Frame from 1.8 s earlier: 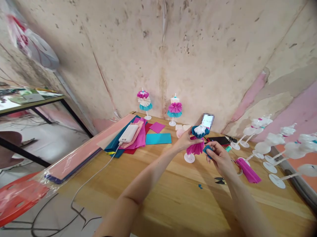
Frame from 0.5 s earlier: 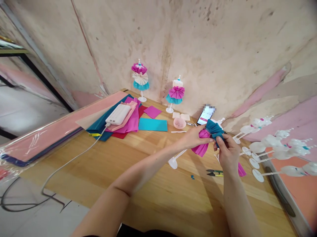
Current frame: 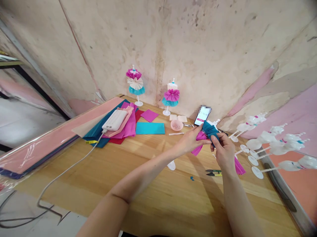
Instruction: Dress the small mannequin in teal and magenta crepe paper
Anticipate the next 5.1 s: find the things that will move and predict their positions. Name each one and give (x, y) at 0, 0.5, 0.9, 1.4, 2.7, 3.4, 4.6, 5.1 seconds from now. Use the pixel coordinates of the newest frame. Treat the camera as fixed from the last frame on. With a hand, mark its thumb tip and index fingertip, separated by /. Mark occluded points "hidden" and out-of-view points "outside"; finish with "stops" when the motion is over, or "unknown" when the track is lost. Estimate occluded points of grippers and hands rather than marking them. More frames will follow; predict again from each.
left hand: (212, 142)/(209, 126) (211, 139)/(210, 125) (209, 137)/(211, 128) (207, 136)/(210, 130) (205, 135)/(207, 132) (206, 134)/(205, 136) (207, 135)/(206, 138) (209, 137)/(208, 138)

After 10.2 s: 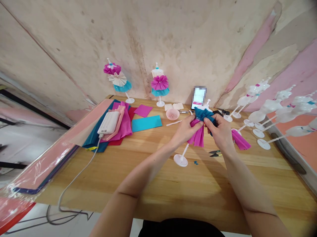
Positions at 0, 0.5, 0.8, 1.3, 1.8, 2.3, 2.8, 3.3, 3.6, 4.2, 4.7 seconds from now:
left hand: (202, 122)/(198, 125) (201, 122)/(197, 125) (202, 120)/(196, 124) (201, 119)/(198, 123) (201, 120)/(200, 123) (202, 119)/(200, 122) (202, 120)/(200, 122) (203, 121)/(201, 123) (204, 121)/(202, 124) (203, 120)/(201, 122) (200, 118)/(197, 117)

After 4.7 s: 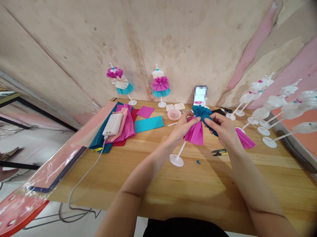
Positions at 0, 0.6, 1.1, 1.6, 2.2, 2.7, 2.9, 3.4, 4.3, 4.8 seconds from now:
right hand: (205, 120)/(207, 123) (206, 119)/(208, 124) (206, 119)/(209, 123) (205, 119)/(208, 124) (205, 120)/(206, 122) (205, 119)/(207, 122) (205, 119)/(207, 122) (205, 119)/(208, 122) (206, 118)/(207, 115) (205, 120)/(211, 114)

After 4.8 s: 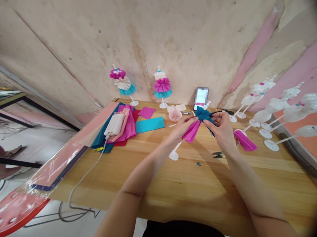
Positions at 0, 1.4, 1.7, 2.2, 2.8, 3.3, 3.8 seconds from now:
left hand: (199, 117)/(200, 120) (201, 121)/(198, 118) (203, 122)/(199, 119) (203, 123)/(200, 119) (200, 123)/(197, 120) (200, 122)/(198, 121) (204, 121)/(199, 122)
right hand: (206, 121)/(212, 115) (205, 121)/(206, 125) (205, 121)/(209, 126) (206, 122)/(210, 126) (205, 122)/(208, 126) (205, 121)/(209, 127) (211, 118)/(212, 129)

